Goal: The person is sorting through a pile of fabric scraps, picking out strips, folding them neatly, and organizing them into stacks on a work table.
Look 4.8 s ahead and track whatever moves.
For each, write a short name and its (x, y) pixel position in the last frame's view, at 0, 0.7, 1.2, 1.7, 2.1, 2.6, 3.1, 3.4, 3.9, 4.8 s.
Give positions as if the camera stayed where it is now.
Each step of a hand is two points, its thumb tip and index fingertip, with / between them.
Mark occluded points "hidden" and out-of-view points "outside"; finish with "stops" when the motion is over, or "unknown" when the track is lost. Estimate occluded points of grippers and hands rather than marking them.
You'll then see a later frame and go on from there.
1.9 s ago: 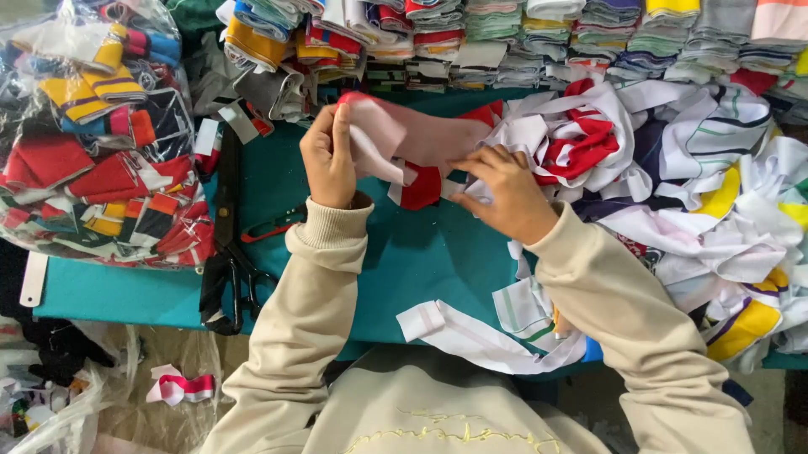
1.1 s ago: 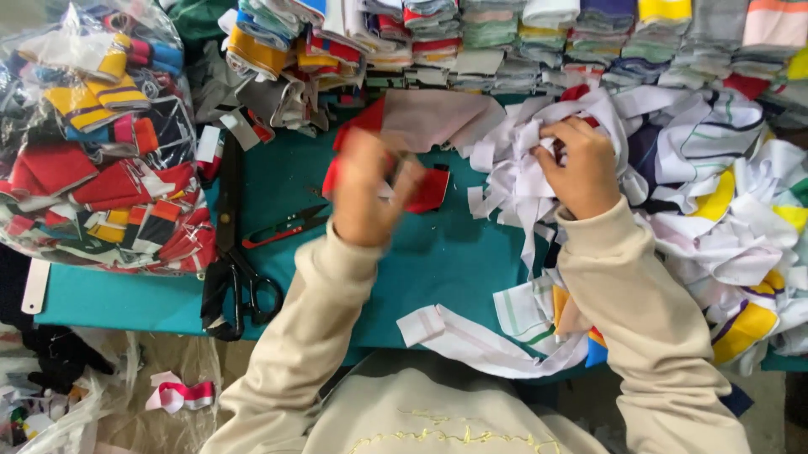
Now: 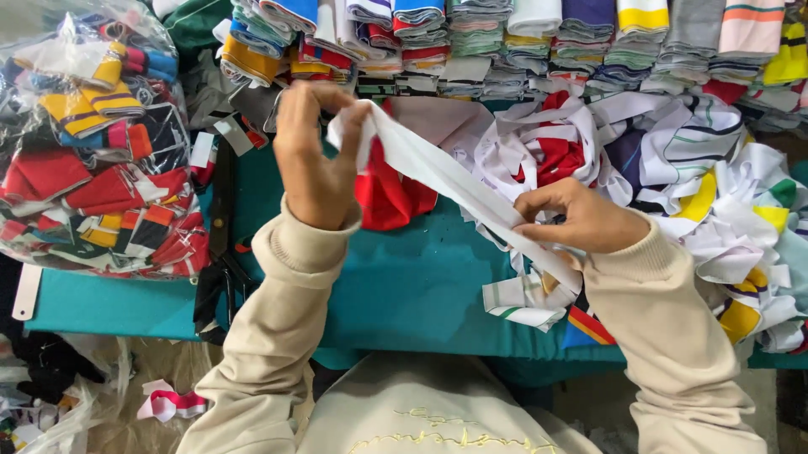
white strip with red and black stripe: (457, 187) (487, 179) (463, 172) (491, 153) (483, 173) (472, 173) (464, 178) (468, 174) stops
left hand: (362, 102)/(349, 106) (492, 175)/(484, 199) (356, 90)/(370, 112) (492, 200)/(502, 178) (477, 157)/(489, 137) (471, 156)/(487, 136) (455, 149)/(475, 140) (456, 160)/(474, 152) (476, 154)/(489, 142) (487, 178)/(483, 141)
right hand: (517, 232)/(513, 233) (516, 172)/(490, 162) (510, 227)/(520, 235) (515, 153)/(510, 158) (541, 139)/(534, 129) (477, 211)/(462, 210) (487, 217)/(475, 211) (474, 184)/(478, 190) (483, 180)/(489, 183) (506, 167)/(507, 168)

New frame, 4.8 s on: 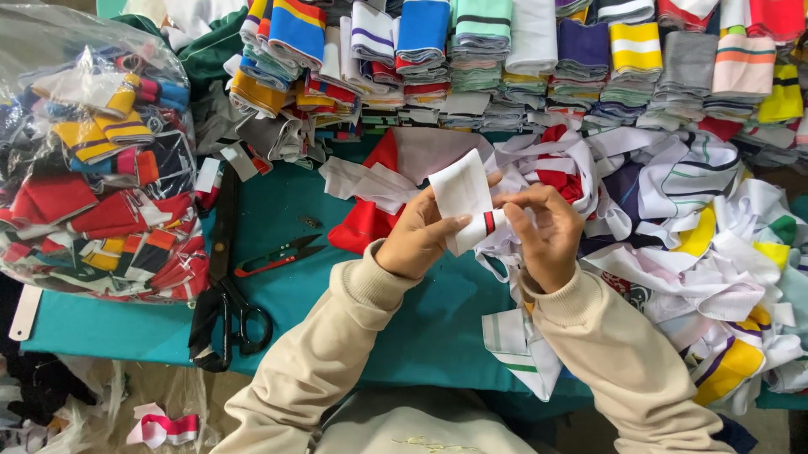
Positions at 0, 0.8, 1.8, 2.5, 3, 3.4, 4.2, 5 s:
left hand: (483, 211)/(480, 175) (475, 222)/(483, 175) (467, 206)/(457, 168) (459, 207)/(452, 174) (464, 206)/(464, 179) (460, 203)/(474, 190) (477, 214)/(490, 198) (477, 213)/(489, 200)
right hand: (503, 198)/(505, 199) (481, 241)/(473, 240) (485, 225)/(489, 229) (485, 232)/(480, 236) (471, 249)/(465, 253) (487, 226)/(487, 225) (496, 207)/(498, 205) (494, 208)/(497, 206)

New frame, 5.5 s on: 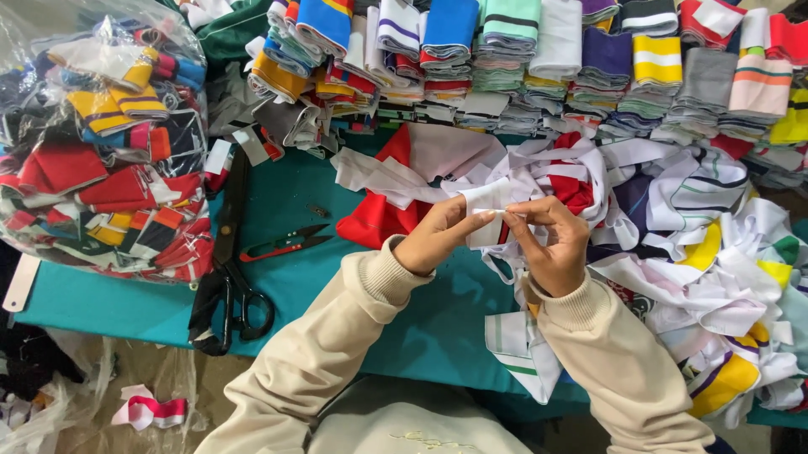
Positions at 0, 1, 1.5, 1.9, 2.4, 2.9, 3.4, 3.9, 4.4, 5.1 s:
left hand: (490, 214)/(502, 200) (490, 212)/(501, 201) (486, 210)/(499, 201) (476, 202)/(485, 188) (478, 203)/(488, 187) (477, 212)/(490, 188) (477, 214)/(496, 198) (488, 212)/(498, 201) (482, 203)/(492, 193) (486, 206)/(486, 192)
right hand: (508, 210)/(511, 208) (504, 211)/(509, 209) (504, 213)/(512, 207) (483, 235)/(481, 219) (492, 227)/(478, 227) (497, 230)/(490, 226) (515, 209)/(510, 206) (501, 213)/(503, 205) (505, 213)/(519, 198) (506, 210)/(509, 205)

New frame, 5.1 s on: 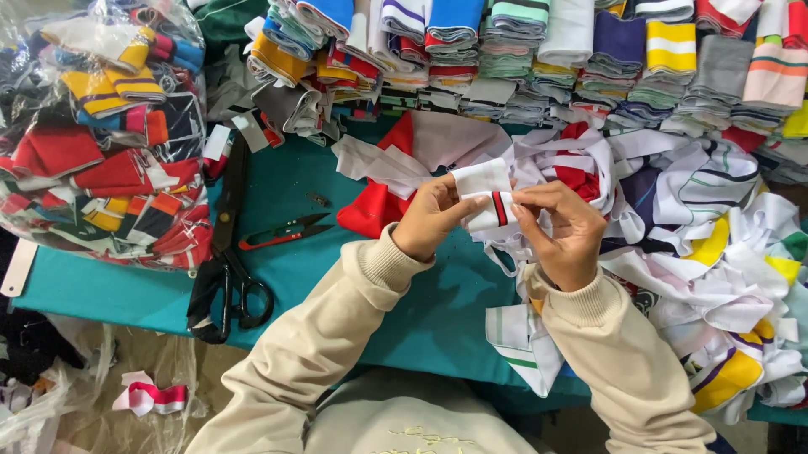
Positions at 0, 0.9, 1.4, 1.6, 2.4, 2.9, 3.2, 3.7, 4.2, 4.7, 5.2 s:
left hand: (490, 197)/(490, 183) (482, 204)/(489, 175) (480, 203)/(487, 170) (474, 197)/(481, 164) (480, 208)/(492, 169) (480, 208)/(494, 172) (476, 200)/(493, 172) (477, 190)/(490, 170) (468, 180)/(478, 161) (492, 194)/(498, 169) (488, 193)/(490, 177)
right hand: (511, 202)/(513, 197) (505, 205)/(513, 201) (519, 197)/(521, 195) (525, 202)/(508, 201) (501, 227)/(493, 220) (503, 221)/(485, 231) (521, 206)/(514, 204) (509, 202)/(531, 182) (499, 206)/(516, 182) (511, 199)/(523, 188) (505, 215)/(492, 218)

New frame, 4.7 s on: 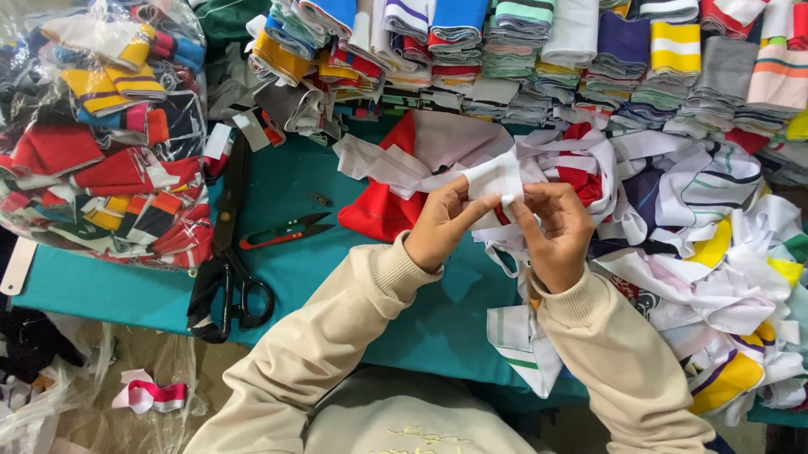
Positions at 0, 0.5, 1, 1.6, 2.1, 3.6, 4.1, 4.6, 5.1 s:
white strip with red and black stripe: (494, 187) (490, 192) (492, 192) (484, 183) (491, 194) (486, 207) (487, 206) (495, 199) (486, 201)
left hand: (496, 194)/(502, 169) (492, 193)/(494, 177) (482, 187)/(501, 176) (473, 185)/(486, 166) (483, 194)/(500, 179) (487, 194)/(481, 204) (488, 191)/(504, 194) (488, 188)/(505, 185) (482, 186)/(494, 192)
right hand: (514, 200)/(527, 188) (509, 216)/(496, 218) (516, 203)/(506, 198) (513, 199)/(516, 171) (509, 215)/(503, 212) (506, 212)/(502, 205) (522, 201)/(514, 200) (531, 197)/(531, 160) (517, 208)/(492, 203)

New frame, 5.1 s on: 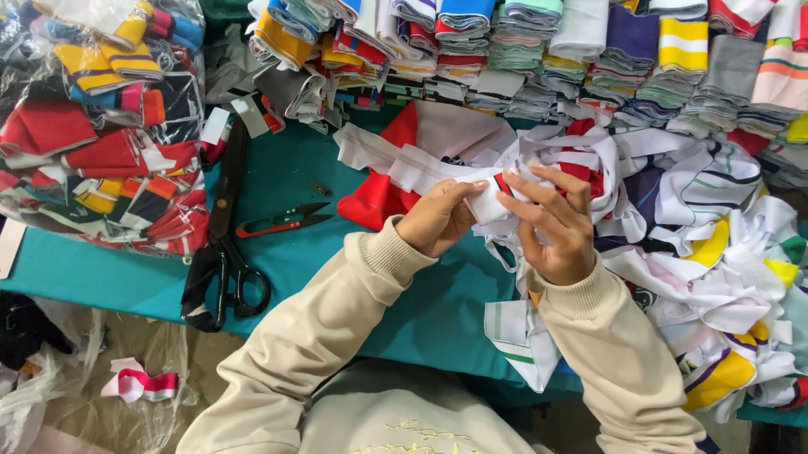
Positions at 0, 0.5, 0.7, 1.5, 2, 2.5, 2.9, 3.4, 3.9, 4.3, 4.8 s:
white strip with red and black stripe: (490, 195) (491, 200) (487, 203) (485, 188) (487, 195) (485, 196) (482, 190) (486, 202) (484, 195) (478, 191) (479, 173)
left hand: (486, 181)/(498, 187) (483, 188)/(500, 187) (492, 192)/(510, 196) (473, 172)/(482, 178) (475, 175)/(489, 185) (487, 183)/(488, 183) (504, 190)/(512, 178) (488, 187)/(496, 176) (478, 180)/(494, 152) (478, 173)/(499, 145) (494, 173)/(515, 142)
right hand: (520, 203)/(496, 198) (518, 206)/(500, 204) (512, 213)/(500, 213) (516, 195)/(533, 156) (512, 199)/(500, 184) (505, 210)/(500, 203) (509, 198)/(504, 188) (500, 196)/(505, 170) (501, 269)/(495, 254) (503, 250)/(500, 247) (499, 224)/(502, 211)

